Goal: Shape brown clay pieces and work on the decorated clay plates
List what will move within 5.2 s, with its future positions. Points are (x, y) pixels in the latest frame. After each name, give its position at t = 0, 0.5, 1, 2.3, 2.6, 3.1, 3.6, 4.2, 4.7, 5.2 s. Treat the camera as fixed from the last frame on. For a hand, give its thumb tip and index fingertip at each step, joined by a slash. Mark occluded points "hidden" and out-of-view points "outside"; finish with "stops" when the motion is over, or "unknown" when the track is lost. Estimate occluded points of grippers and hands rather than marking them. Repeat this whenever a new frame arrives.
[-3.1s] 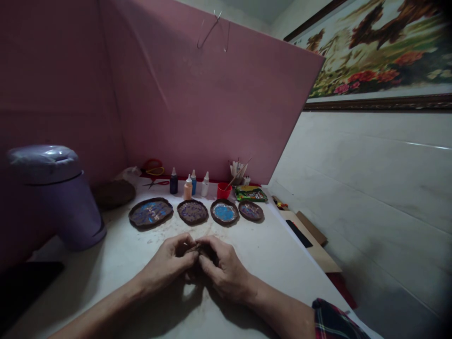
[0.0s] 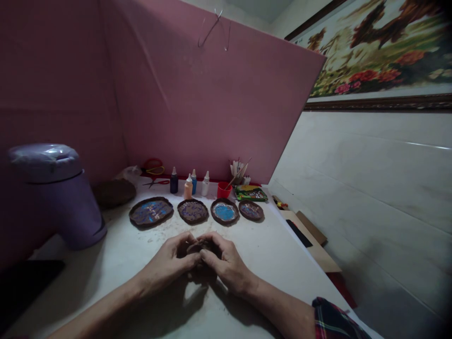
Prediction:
right hand: (202, 253)/(196, 243) (203, 252)/(196, 243) (203, 253)/(196, 243) (203, 252)/(196, 243) (202, 254)/(195, 246) (202, 255)/(195, 246) (203, 258)/(194, 246) (203, 261)/(194, 247) stops

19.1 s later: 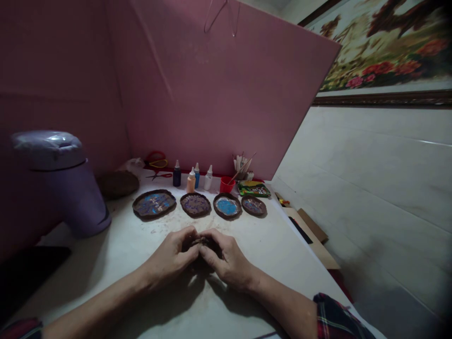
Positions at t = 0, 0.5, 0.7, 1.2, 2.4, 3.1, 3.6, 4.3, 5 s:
right hand: (201, 250)/(195, 240) (202, 250)/(195, 241) (201, 250)/(196, 240) (206, 244)/(196, 241) (205, 243)/(196, 240) (206, 240)/(196, 237) (202, 248)/(197, 238) stops

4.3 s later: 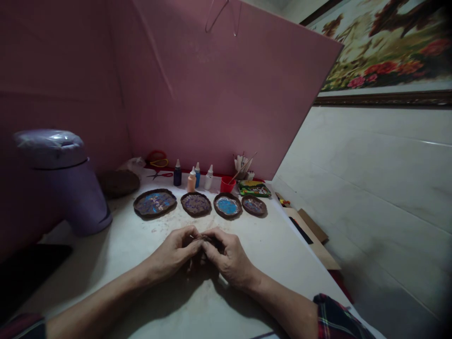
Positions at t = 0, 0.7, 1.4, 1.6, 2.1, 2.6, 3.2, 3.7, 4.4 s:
left hand: (208, 241)/(200, 248) (209, 241)/(200, 248) (208, 241)/(200, 247) (208, 240)/(201, 247) (205, 235)/(201, 242) (209, 240)/(199, 243) (206, 238)/(203, 239) (206, 234)/(209, 229) (206, 245)/(205, 242)
right hand: (205, 244)/(198, 240) (204, 245)/(199, 242) (206, 245)/(199, 242) (207, 243)/(199, 241) (207, 241)/(201, 233) (207, 244)/(198, 235) (209, 241)/(204, 227) (205, 249)/(202, 226) (207, 242)/(199, 234)

